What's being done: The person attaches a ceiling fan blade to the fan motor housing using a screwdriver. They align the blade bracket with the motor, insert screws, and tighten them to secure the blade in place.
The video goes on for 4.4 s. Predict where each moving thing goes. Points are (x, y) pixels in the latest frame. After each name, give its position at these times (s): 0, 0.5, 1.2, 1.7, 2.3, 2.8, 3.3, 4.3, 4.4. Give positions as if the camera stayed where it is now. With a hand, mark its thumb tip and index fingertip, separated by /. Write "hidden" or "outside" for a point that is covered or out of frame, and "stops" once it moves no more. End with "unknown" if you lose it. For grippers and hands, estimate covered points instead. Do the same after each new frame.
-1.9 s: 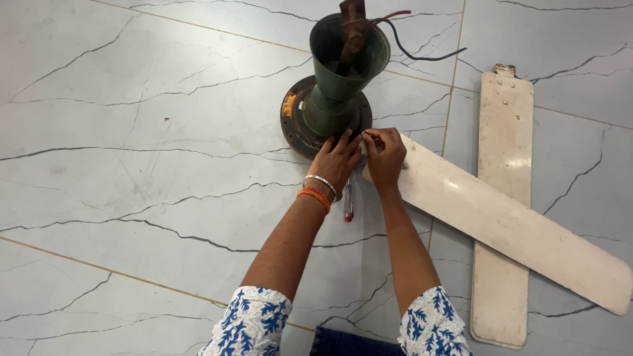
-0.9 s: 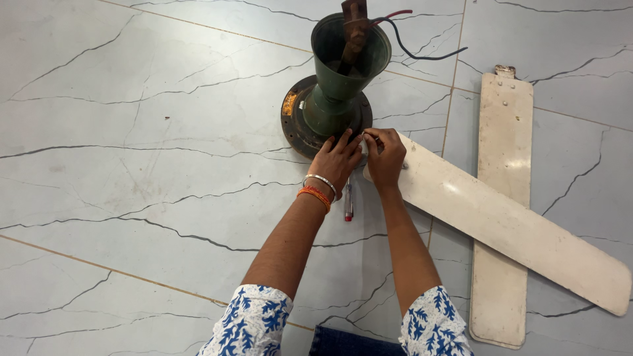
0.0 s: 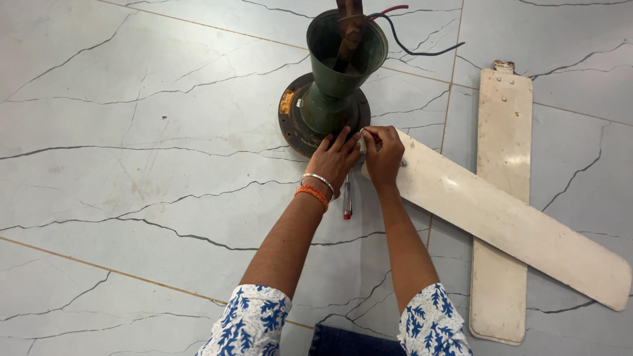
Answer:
left hand: (334, 186)/(358, 146) (334, 182)/(359, 144) (331, 185)/(356, 146) (332, 183)/(358, 144) (332, 184)/(357, 145) (331, 182)/(358, 144) (333, 180)/(357, 143) (350, 164)/(358, 146) (349, 164)/(360, 146)
right hand: (365, 130)/(367, 129) (366, 132)/(364, 127) (364, 130)/(366, 130) (363, 131)/(364, 128) (364, 131)/(367, 128) (375, 129)/(376, 131) (369, 132)/(369, 127) (363, 162)/(373, 148) (364, 163)/(374, 151)

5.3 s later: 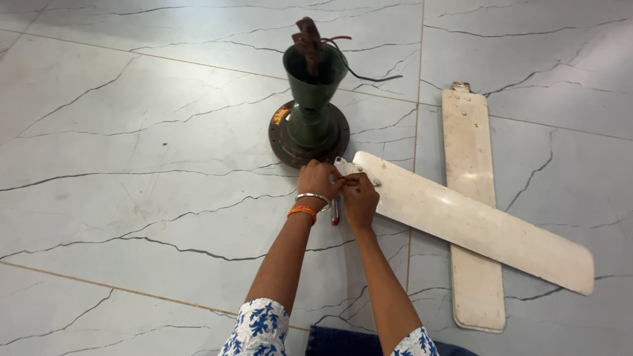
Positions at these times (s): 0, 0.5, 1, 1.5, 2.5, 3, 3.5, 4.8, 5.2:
cream ceiling fan blade: (472, 222) (471, 223) (466, 219) (466, 219) (488, 203) (449, 172) (428, 143) (427, 161) (445, 173)
left hand: (342, 182)/(337, 180) (322, 194)/(317, 189) (296, 188)/(297, 184) (296, 187)/(299, 183) (314, 179)/(313, 172) (396, 191)/(372, 148) (426, 168)/(428, 161) (429, 197)/(421, 168) (445, 194)/(436, 169)
right hand: (339, 181)/(347, 178) (338, 192)/(344, 176) (344, 205)/(351, 168) (350, 199)/(353, 168) (390, 159)/(376, 144) (381, 134)/(369, 112) (388, 118)/(385, 82) (471, 198)/(482, 188) (480, 196)/(491, 184)

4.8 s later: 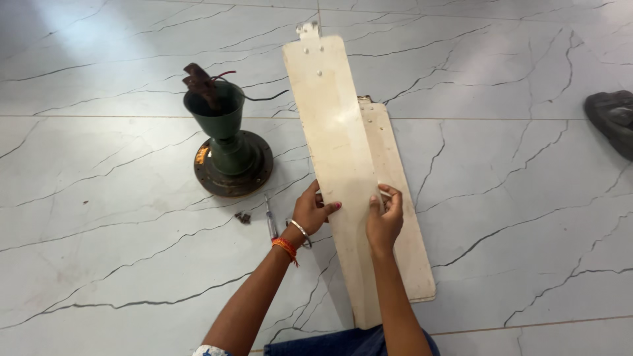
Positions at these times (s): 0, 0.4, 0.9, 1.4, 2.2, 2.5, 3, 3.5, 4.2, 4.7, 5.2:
cream ceiling fan blade: (342, 173) (365, 179) (389, 201) (383, 202) (378, 194) (379, 195) (377, 194) (380, 197) (380, 196) (388, 201) (388, 201)
left hand: (339, 203)/(330, 180) (358, 199)/(347, 178) (373, 214)/(366, 189) (366, 230)/(361, 207) (362, 244)/(355, 215) (363, 244)/(356, 215) (366, 246)/(359, 218) (364, 240)/(364, 218) (356, 237)/(368, 218) (294, 218)/(300, 209) (241, 230)/(240, 219)
right hand: (373, 197)/(381, 187) (386, 194)/(392, 183) (403, 204)/(407, 192) (398, 211)/(400, 200) (384, 203)/(388, 195) (385, 203)/(389, 196) (383, 204)/(389, 195) (383, 209)/(394, 197) (381, 209)/(389, 200) (361, 210)/(362, 202) (333, 217)/(332, 209)

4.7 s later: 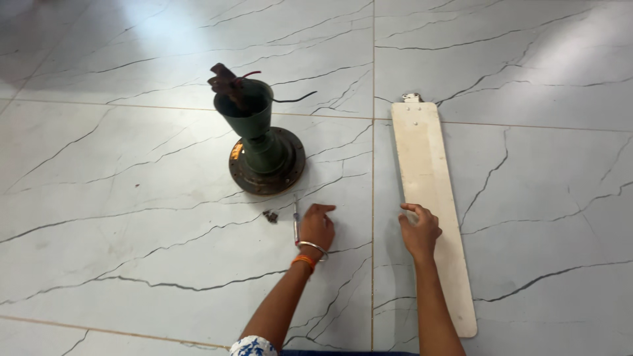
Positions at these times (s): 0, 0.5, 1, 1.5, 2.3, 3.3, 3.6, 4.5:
clear screwdriver with red cap: (297, 222) (297, 222) (297, 222) (294, 219) (323, 195) stops
left hand: (326, 219)/(334, 210) (272, 227)/(272, 216) (283, 225)/(271, 206) (282, 212)/(287, 181) (258, 203)/(259, 183) (257, 210)/(261, 178) (257, 212)/(267, 182) (261, 202)/(271, 181)
right hand: (401, 217)/(403, 208) (368, 221)/(367, 213) (342, 236)/(341, 223) (296, 259)/(287, 244) (316, 222)/(317, 213) (321, 213)/(320, 205) (320, 213)/(318, 203) (317, 210)/(321, 196)

